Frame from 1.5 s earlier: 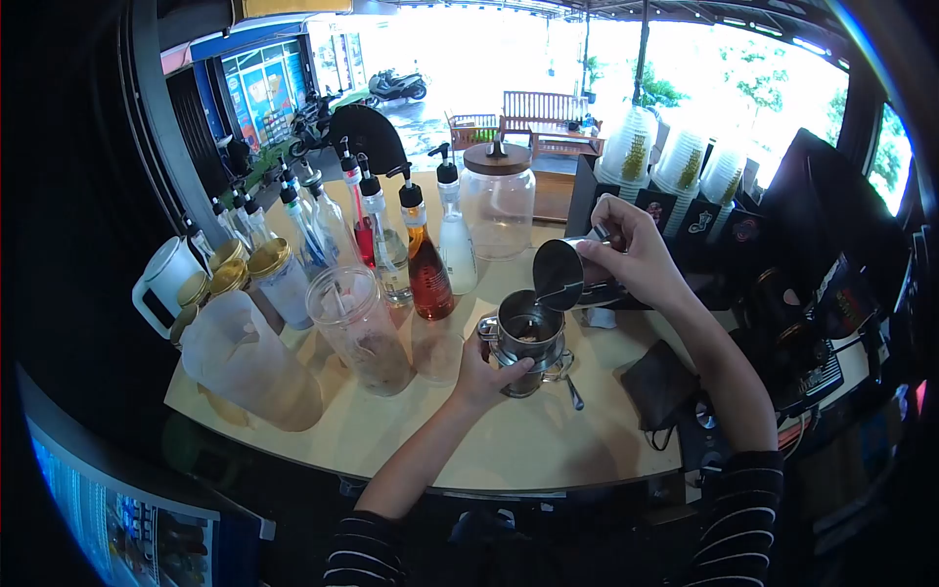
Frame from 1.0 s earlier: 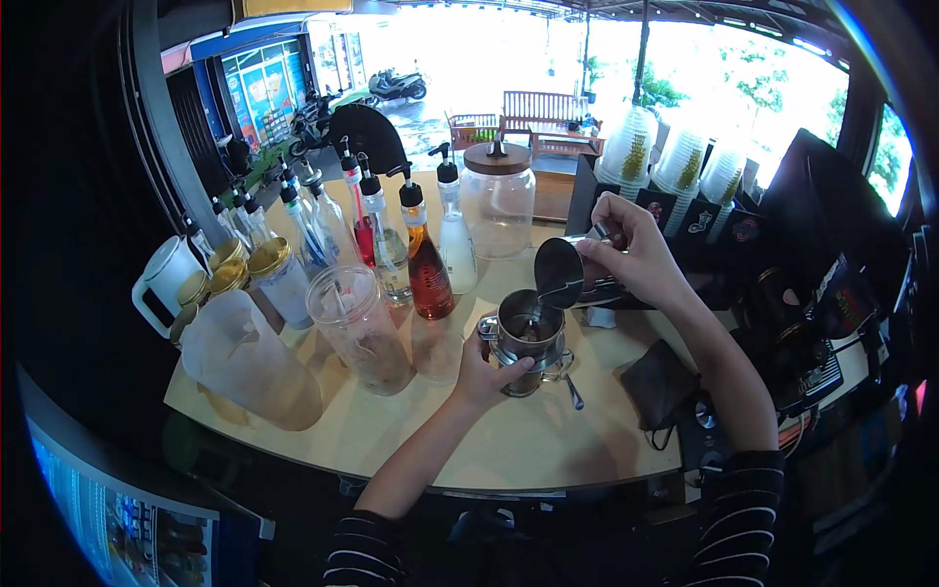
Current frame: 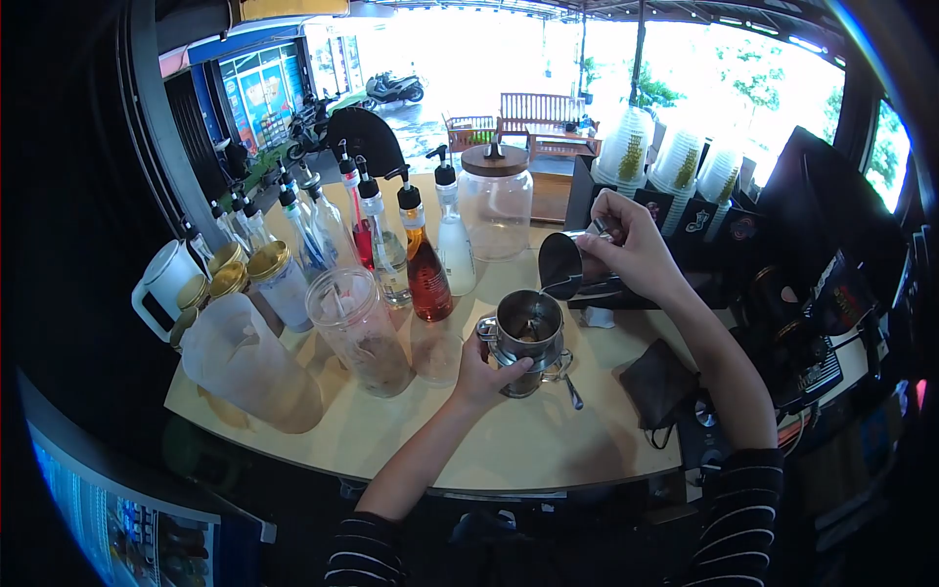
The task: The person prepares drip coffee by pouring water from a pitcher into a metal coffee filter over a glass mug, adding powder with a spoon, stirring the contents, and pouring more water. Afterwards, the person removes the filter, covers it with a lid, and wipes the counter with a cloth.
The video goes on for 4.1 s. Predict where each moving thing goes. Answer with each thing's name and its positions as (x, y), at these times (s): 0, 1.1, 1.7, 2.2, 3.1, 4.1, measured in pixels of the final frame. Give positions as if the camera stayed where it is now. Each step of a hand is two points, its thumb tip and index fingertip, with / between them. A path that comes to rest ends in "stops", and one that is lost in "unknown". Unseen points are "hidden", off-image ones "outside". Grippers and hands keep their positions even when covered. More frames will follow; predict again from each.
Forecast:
small steel pitcher: (581, 267) (621, 328) (627, 346) stops
metal spoon: (571, 387) (571, 387) (567, 379) (582, 297) (522, 311) (532, 310)
right hand: (579, 239)/(604, 230) (644, 311)/(651, 318) (566, 384)/(576, 381) (623, 307)/(623, 308) (561, 315)/(555, 310) (558, 318)/(558, 316)

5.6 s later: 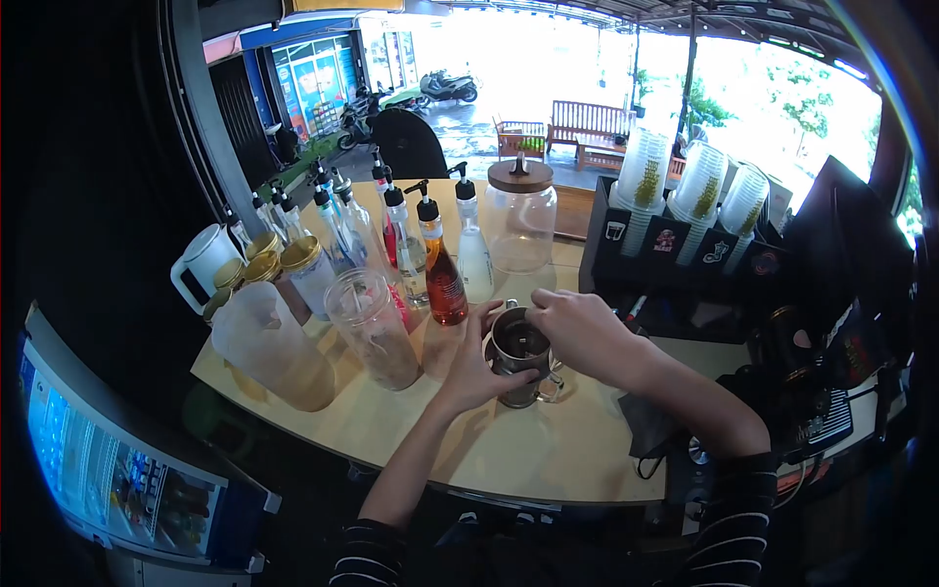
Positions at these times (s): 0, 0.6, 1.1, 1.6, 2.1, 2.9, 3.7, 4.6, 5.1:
left hand: (539, 381)/(503, 304) (537, 376)/(511, 311) (545, 368)/(517, 318) (530, 362)/(517, 293) (521, 367)/(518, 293) (538, 374)/(526, 304) (531, 363)/(512, 294) (531, 361)/(514, 290) unknown
right hand: (551, 335)/(546, 327) (555, 334)/(550, 329) (558, 335)/(552, 332) (569, 326)/(546, 319) (550, 339)/(542, 329) (563, 341)/(547, 332) (561, 345)/(549, 333) (551, 346)/(545, 336) (564, 340)/(543, 330)

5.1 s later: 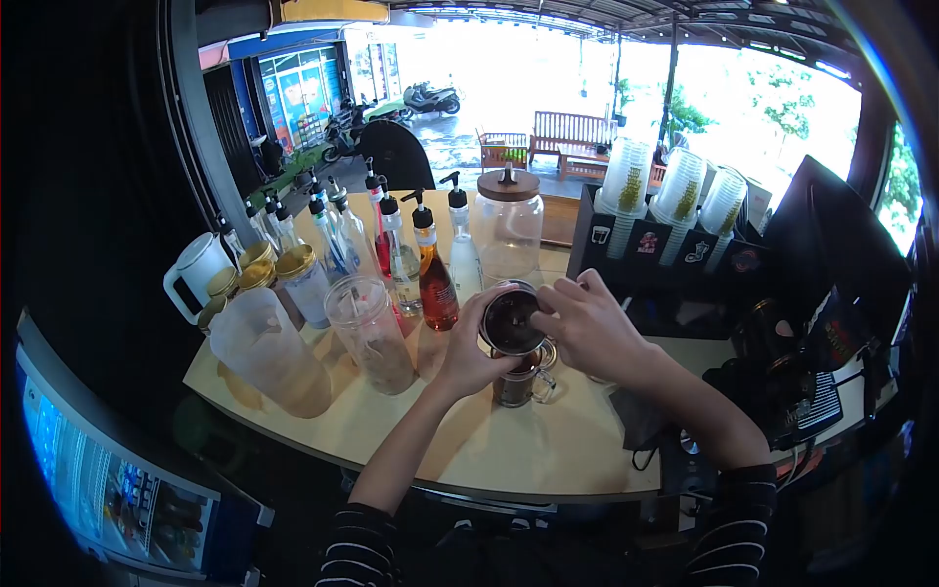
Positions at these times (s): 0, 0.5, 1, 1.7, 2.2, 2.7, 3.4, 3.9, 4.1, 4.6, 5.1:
metal spoon: (525, 323) (524, 323) (525, 322) (521, 316) (543, 299) (546, 303) (548, 307) (541, 309) (534, 319) stops
right hand: (557, 335)/(538, 326) (552, 335)/(542, 325) (556, 335)/(543, 327) (547, 338)/(540, 321) (560, 337)/(554, 317) (564, 336)/(560, 314) (558, 343)/(557, 321) (555, 351)/(551, 324) (553, 355)/(537, 321) (555, 349)/(537, 316) (552, 349)/(541, 323)

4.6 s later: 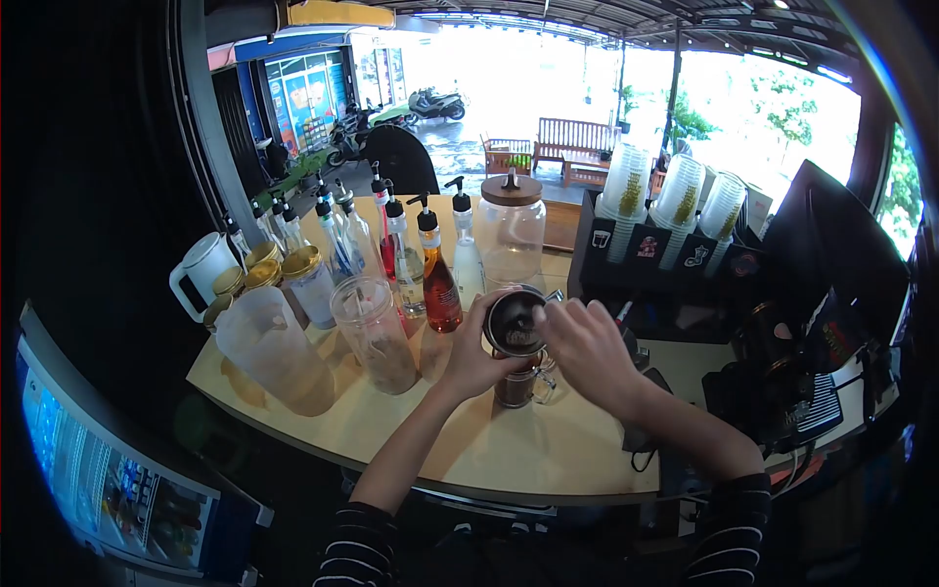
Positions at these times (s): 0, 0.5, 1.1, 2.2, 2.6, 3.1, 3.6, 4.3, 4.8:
metal coffee filter: (518, 323) (513, 322) (513, 327) (518, 331) (520, 328) (515, 324) (519, 337) stops
metal spoon: (534, 317) (532, 318) (518, 328) (525, 324) (536, 316) (527, 318) (532, 328) (530, 317) (495, 311)
left hand: (536, 357)/(511, 287) (529, 357)/(508, 289) (520, 363)/(509, 294) (524, 367)/(520, 295) (524, 365)/(521, 293) (531, 360)/(505, 293) (537, 364)/(511, 305) (528, 335)/(523, 317) (502, 316)/(500, 309)
right hand: (554, 348)/(537, 316) (551, 348)/(541, 323) (544, 357)/(535, 335) (550, 343)/(542, 338) (555, 327)/(553, 319) (552, 341)/(545, 323) (558, 345)/(552, 327) (537, 331)/(537, 318) (640, 355)/(641, 354)

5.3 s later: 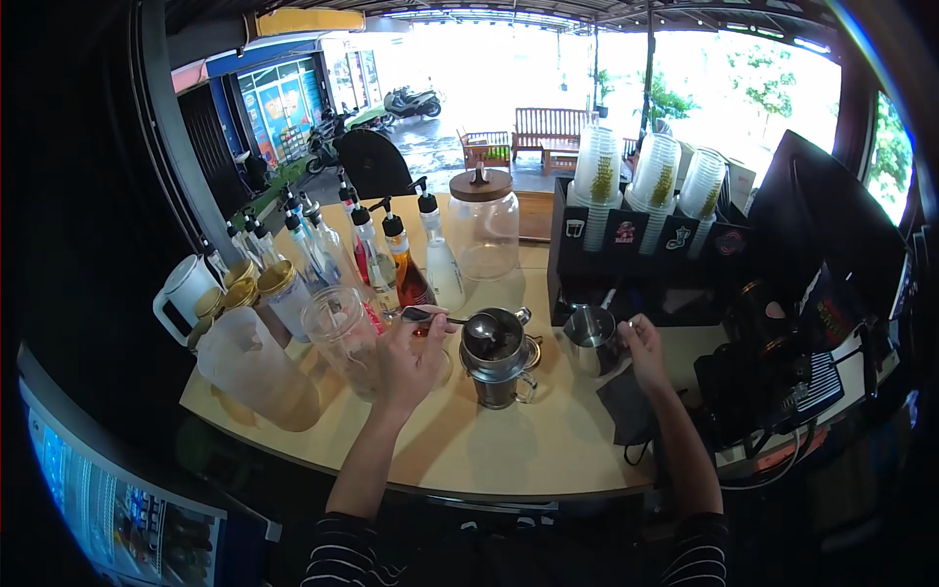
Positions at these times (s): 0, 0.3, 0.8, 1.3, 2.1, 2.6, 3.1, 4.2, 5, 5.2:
small steel pitcher: (593, 339) (531, 291) (416, 269) (406, 277) (435, 282) (453, 285) (465, 288) (463, 289) (511, 302) (515, 303)
metal spoon: (448, 320) (447, 320) (447, 321) (452, 321) (445, 318) (445, 317) (445, 318) (412, 325) (430, 328) (433, 328)
left hand: (439, 317)/(440, 314) (438, 317)/(441, 315) (437, 319)/(443, 317) (442, 321)/(449, 317) (433, 317)/(439, 315) (432, 315)/(437, 313) (432, 317)/(436, 312) (402, 326)/(407, 321) (420, 331)/(422, 321) (424, 330)/(427, 321)
right hand: (621, 322)/(624, 335) (597, 275)/(611, 285) (533, 256)/(556, 251) (516, 265)/(539, 258) (527, 267)/(547, 259) (530, 267)/(548, 260) (531, 270)/(555, 255) (514, 264)/(539, 253) (549, 276)/(568, 265) (548, 278)/(569, 266)

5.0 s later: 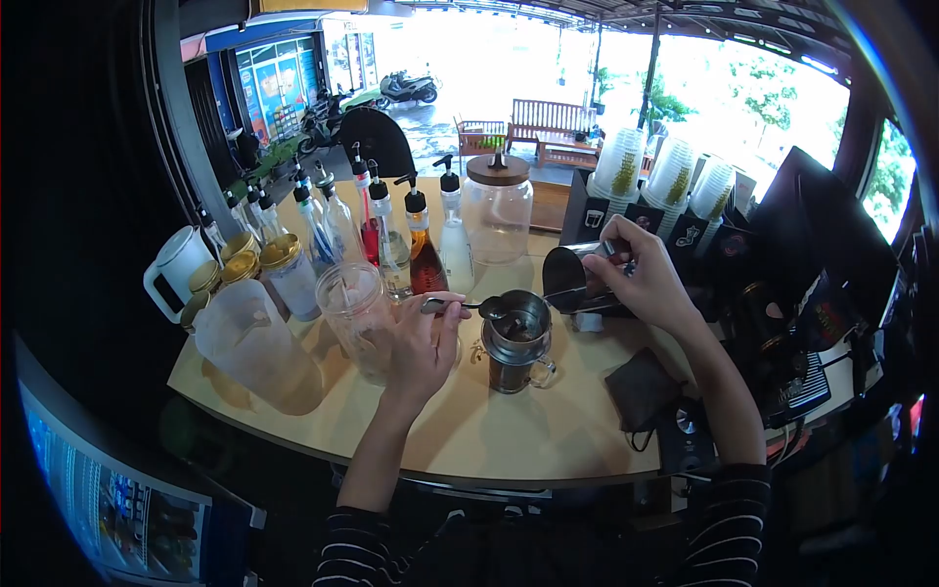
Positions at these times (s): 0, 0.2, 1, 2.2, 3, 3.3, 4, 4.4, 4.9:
small steel pitcher: (581, 279) (584, 279) (570, 273) (636, 337) stops
metal coffee filter: (518, 326) (518, 326) (518, 326) (518, 326) (518, 318) (522, 312) (521, 310) (520, 311) (511, 302)
metal spoon: (465, 307) (469, 306) (455, 311) (537, 327) (537, 329) (537, 321) (552, 310) (556, 298) (617, 284)
left hand: (455, 309)/(456, 299) (459, 308)/(461, 299) (445, 314)/(449, 305) (532, 330)/(538, 316) (542, 348)/(507, 297) (532, 348)/(511, 281) (517, 346)/(516, 277) (517, 348)/(518, 279) (524, 332)/(502, 270)
right hand: (587, 260)/(606, 252) (588, 262)/(608, 252) (573, 254)/(596, 249) (568, 344)/(568, 298) (553, 331)/(546, 322) (554, 336)/(548, 333) (569, 302)/(557, 302) (563, 288)/(553, 293) (659, 280)/(645, 277)

